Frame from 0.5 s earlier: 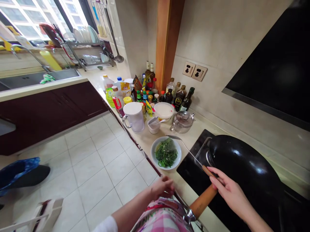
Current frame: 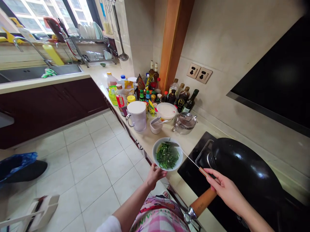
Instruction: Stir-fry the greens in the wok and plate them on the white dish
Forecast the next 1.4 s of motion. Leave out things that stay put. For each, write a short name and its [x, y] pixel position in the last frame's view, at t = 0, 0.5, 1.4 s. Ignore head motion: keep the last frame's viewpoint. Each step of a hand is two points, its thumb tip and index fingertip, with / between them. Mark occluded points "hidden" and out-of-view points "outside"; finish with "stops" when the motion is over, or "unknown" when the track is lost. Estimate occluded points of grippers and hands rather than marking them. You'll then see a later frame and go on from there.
metal spatula with wooden handle: [191, 160] [192, 159] [194, 170]
right hand: [206, 175]/[203, 170] [206, 172]/[203, 168] [216, 191]/[209, 184]

